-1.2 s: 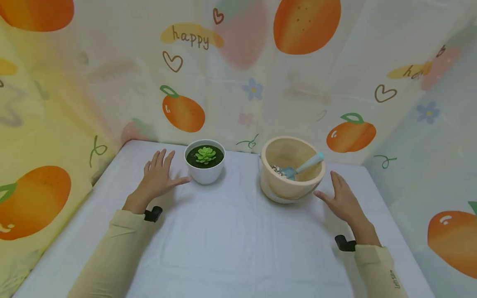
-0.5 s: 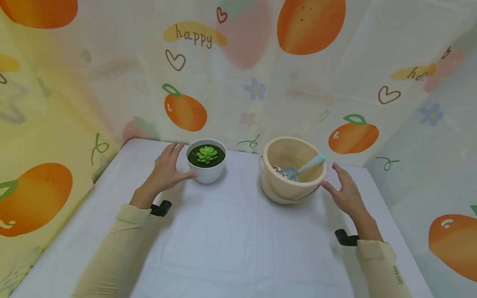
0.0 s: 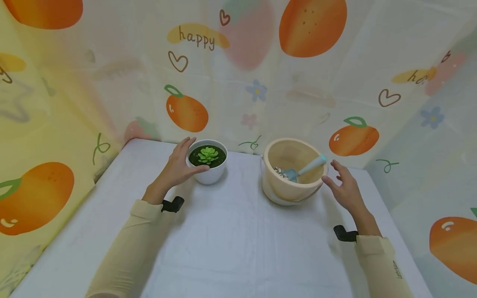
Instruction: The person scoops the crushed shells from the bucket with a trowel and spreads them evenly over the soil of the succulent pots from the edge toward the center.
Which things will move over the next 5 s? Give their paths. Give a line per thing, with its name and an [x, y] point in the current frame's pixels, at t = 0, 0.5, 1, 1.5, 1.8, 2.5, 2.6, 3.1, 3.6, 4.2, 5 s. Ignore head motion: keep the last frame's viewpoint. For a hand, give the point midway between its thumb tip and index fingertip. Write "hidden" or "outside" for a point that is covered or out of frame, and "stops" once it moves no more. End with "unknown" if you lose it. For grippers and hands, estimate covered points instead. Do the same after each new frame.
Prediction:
light blue trowel: [303, 171] [303, 171] [303, 171] [303, 171] [303, 171] [303, 171] [303, 171] [303, 170] [301, 168] [295, 162] [298, 155]
left hand: [199, 153] [213, 149] [230, 150] [241, 149] [248, 153] [260, 159] [262, 160] [267, 159] stops
right hand: [322, 168] [320, 163] [317, 160] [316, 159] [316, 158] [316, 158] [316, 158] [316, 158] [312, 156] [295, 150] [293, 147]

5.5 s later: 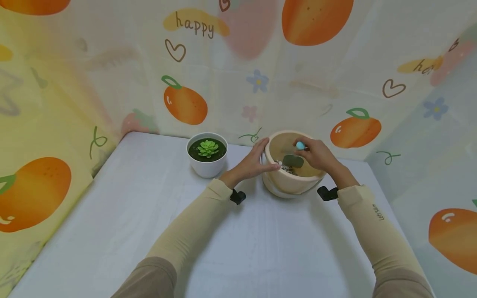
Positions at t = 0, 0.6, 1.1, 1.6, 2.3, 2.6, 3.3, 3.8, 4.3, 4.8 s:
light blue trowel: [297, 155] [305, 159] [307, 158] [294, 153] [302, 153] [296, 153] [295, 156] [295, 156] [298, 154] [299, 151]
right hand: [290, 149] [301, 148] [306, 145] [298, 139] [305, 137] [299, 136] [300, 141] [301, 141] [310, 137] [315, 133]

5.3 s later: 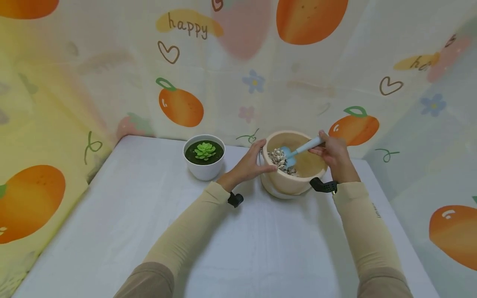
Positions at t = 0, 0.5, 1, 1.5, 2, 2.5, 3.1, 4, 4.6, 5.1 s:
light blue trowel: [297, 151] [300, 149] [305, 148] [308, 148] [311, 149] [309, 148] [310, 145] [306, 143] [298, 136] [283, 136]
right hand: [315, 132] [320, 132] [327, 131] [331, 131] [337, 133] [334, 131] [336, 129] [332, 128] [322, 120] [308, 120]

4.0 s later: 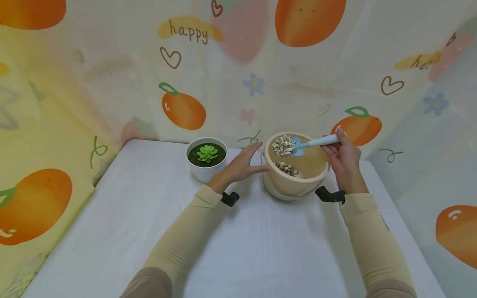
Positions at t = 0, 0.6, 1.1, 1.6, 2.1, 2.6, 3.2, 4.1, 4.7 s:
light blue trowel: [307, 144] [299, 137] [284, 137] [274, 138] [262, 137] [249, 137] [236, 139] [226, 142] [220, 144]
left hand: [261, 154] [250, 151] [234, 149] [219, 147] [206, 147] [196, 149] [193, 152] stops
right hand: [333, 128] [323, 120] [309, 121] [298, 122] [285, 120] [272, 119] [257, 122] [245, 126] [238, 129]

